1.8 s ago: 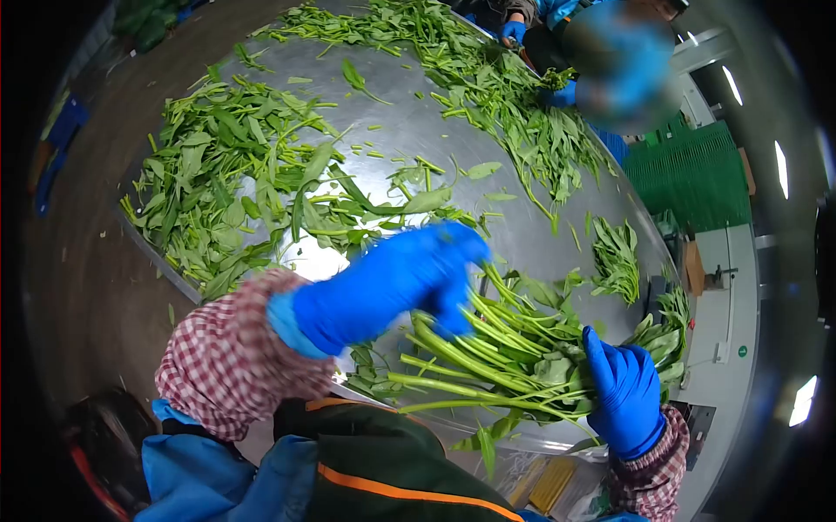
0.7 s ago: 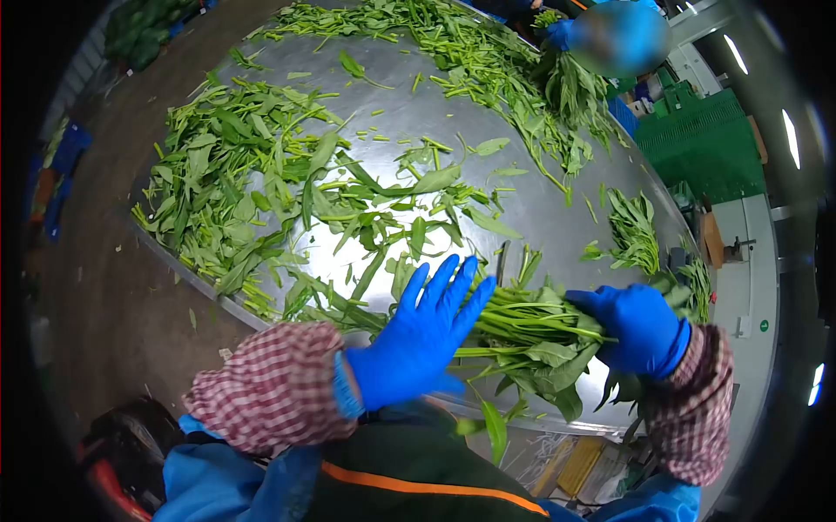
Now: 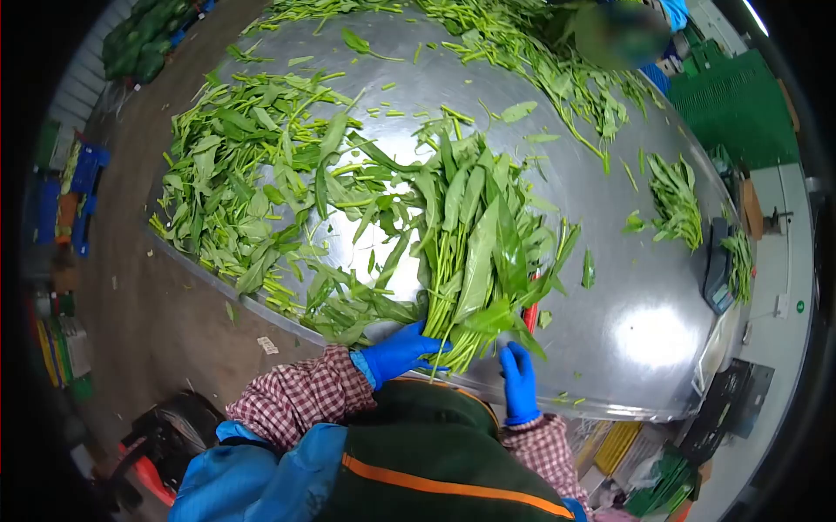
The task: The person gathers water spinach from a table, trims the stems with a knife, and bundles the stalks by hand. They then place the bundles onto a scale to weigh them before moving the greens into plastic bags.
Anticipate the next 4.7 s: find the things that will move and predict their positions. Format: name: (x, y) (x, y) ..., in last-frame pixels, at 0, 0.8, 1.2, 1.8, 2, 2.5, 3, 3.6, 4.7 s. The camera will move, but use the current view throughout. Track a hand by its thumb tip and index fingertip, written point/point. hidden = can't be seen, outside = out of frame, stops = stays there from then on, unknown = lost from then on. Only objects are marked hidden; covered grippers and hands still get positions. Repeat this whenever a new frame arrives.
large bunch of water spinach: (473, 254) (479, 250) (477, 249) (458, 144) (357, 166) (418, 218) (383, 81) (469, 222) (454, 243)
left hand: (449, 345)/(456, 329) (459, 354)/(468, 335) (458, 345)/(468, 328) (362, 267)/(380, 262) (360, 228)/(376, 225) (435, 334)/(444, 314) (440, 258)/(450, 220) (478, 335)/(481, 314) (462, 330)/(477, 323)
right hand: (503, 353)/(507, 345) (498, 342)/(489, 323) (480, 342)/(474, 323) (568, 337)/(560, 334) (570, 319)/(560, 315) (477, 297)/(485, 300) (561, 282)/(550, 286) (496, 315)/(485, 306) (482, 327)/(487, 320)

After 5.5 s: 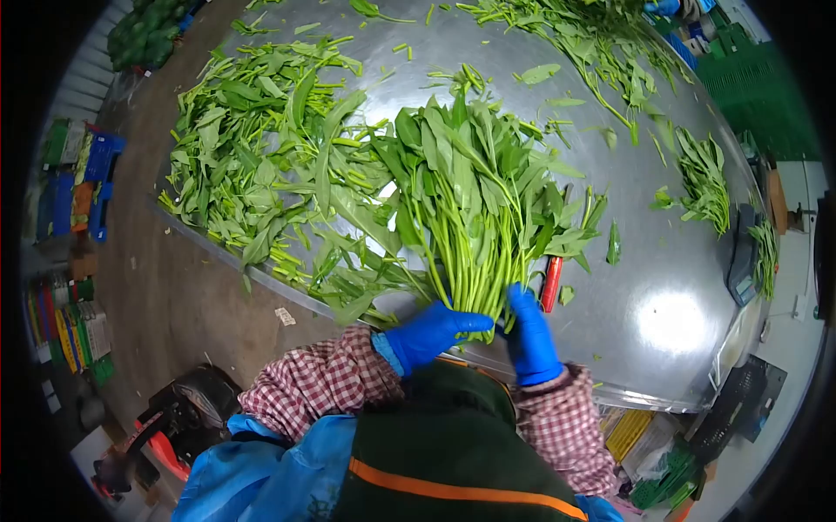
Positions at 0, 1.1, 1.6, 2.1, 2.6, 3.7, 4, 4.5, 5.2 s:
large bunch of water spinach: (470, 209) (472, 209) (496, 208) (555, 265) (549, 266) (558, 263) (556, 261) (561, 257) (546, 259)
left hand: (484, 321)/(494, 313) (466, 335)/(480, 303) (491, 323)/(499, 297) (500, 370)/(509, 316) (492, 307)/(491, 301) (489, 316)/(496, 308) (484, 266)/(485, 242) (532, 314)/(528, 302) (483, 412)/(493, 400)
right hand: (519, 287)/(509, 276) (495, 307)/(497, 301) (486, 315)/(489, 288) (507, 317)/(486, 303) (512, 321)/(497, 301) (507, 331)/(496, 314) (494, 340)/(492, 316) (502, 343)/(496, 314) (508, 325)/(491, 322)

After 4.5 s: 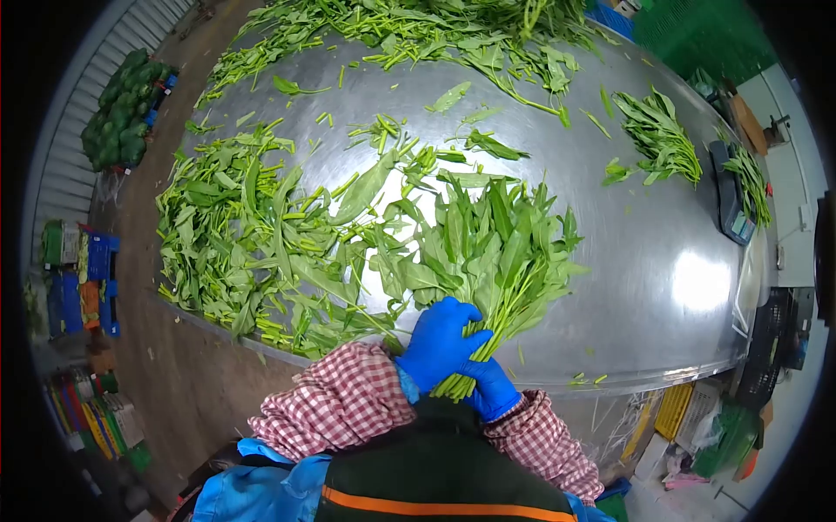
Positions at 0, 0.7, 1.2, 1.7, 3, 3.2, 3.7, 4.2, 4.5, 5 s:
large bunch of water spinach: (496, 268) (485, 273) (488, 278) stops
left hand: (479, 329)/(473, 318) (437, 429)/(448, 416) (460, 317)/(456, 302) (428, 310)/(427, 307) (411, 317)/(414, 308) (325, 356)/(345, 344) (493, 446)/(486, 448) (425, 259)/(409, 248) (424, 274)/(418, 259) (409, 370)/(422, 362)
right hand: (457, 363)/(450, 337) (462, 344)/(447, 345) (463, 364)/(448, 348) (477, 343)/(452, 330) (484, 345)/(457, 336) (475, 348)/(451, 345) (454, 346)/(447, 343) (472, 360)/(456, 346) (474, 359)/(458, 345) (474, 351)/(459, 342)

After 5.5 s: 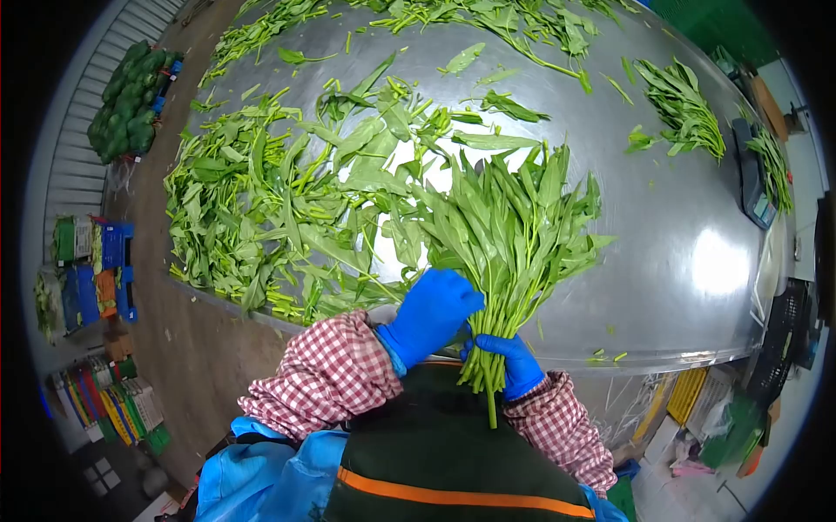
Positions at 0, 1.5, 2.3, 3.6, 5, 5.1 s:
large bunch of water spinach: (509, 248) (514, 239) (499, 234) (519, 215) (786, 275) (716, 220)
left hand: (467, 300)/(473, 291) (476, 344)/(478, 334) (464, 318)/(466, 302) (401, 234)/(410, 215) (288, 175)/(318, 163) (366, 213)/(371, 194)
right hand: (482, 339)/(475, 322) (471, 337)/(477, 311) (461, 344)/(468, 312) (471, 365)/(473, 337) (713, 283)/(713, 249) (772, 277)/(771, 242)

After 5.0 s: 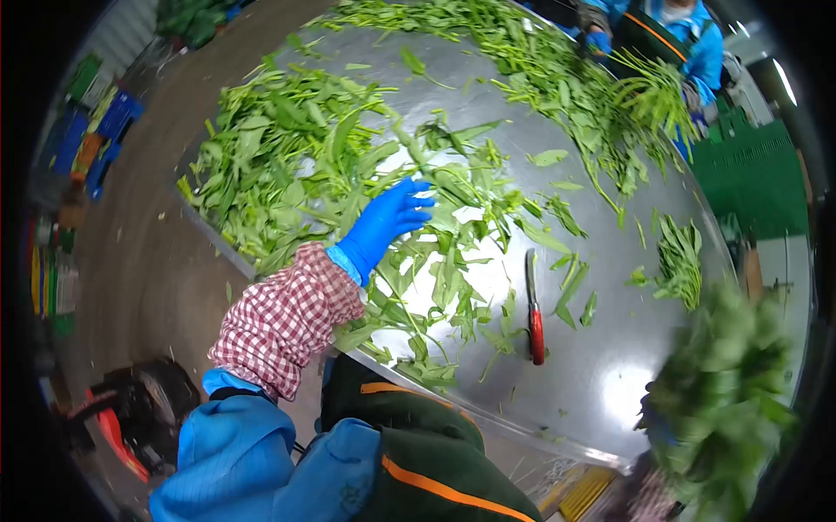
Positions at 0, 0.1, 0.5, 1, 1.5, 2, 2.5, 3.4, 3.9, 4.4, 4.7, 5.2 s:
large bunch of water spinach: (718, 398) (680, 354) (586, 282) (742, 310) (573, 225) (701, 438) (695, 298) (651, 505) outside (669, 406) (666, 410) (673, 420)
left hand: (412, 186)/(433, 189) (454, 254)/(459, 239) (430, 234)/(440, 204) (461, 354)/(476, 347) (357, 248)/(361, 226) (525, 149)/(520, 129) (468, 109)/(470, 110) (584, 336)/(598, 313) (594, 374)/(599, 362) (667, 435)/(665, 433) (663, 437)/(660, 434) (673, 440)/(670, 433)
right hand: (666, 393)/(672, 372) (708, 398)/(714, 377) (626, 278)/(628, 251) (740, 368)/(746, 357) (651, 249)/(651, 198) (680, 465)/(688, 459) (716, 391)/(726, 360) outside/(678, 521) outside (657, 441)/(673, 427) (659, 448)/(658, 436) (672, 442)/(668, 433)

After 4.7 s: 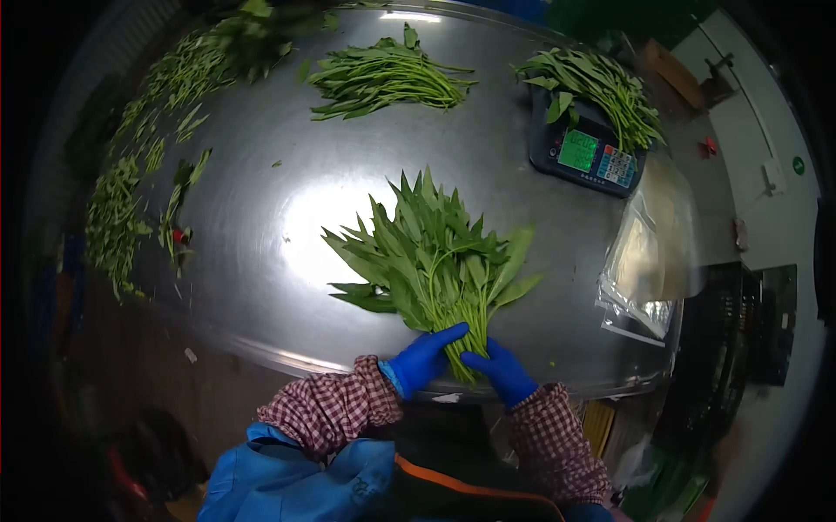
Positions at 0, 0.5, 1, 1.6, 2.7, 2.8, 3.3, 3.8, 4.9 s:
large bunch of water spinach: (438, 268) (487, 283) (476, 275) (383, 188) (408, 193) (411, 192) (404, 190) (302, 150) (469, 132)
small bunch of water spinach: hidden (509, 286) (512, 273) (611, 48) (599, 90) stops
few water spinach stalks: hidden hidden hidden hidden (459, 192) (462, 191) (453, 194) (593, 28) (649, 89)
left hand: (461, 326)/(472, 321) (526, 329)/(521, 315) (526, 330)/(518, 321) (445, 205)/(442, 200) (470, 243)/(471, 242) (469, 241)/(470, 240) (464, 245)/(463, 242) (382, 170)/(378, 166) (610, 122)/(599, 121)
right hand: (471, 352)/(476, 328) (541, 334)/(524, 318) (537, 335)/(524, 308) (648, 98)/(645, 88) (483, 256)/(481, 249) (486, 253)/(484, 251) (479, 251)/(473, 259) (641, 109)/(636, 105) (693, 139)/(702, 136)

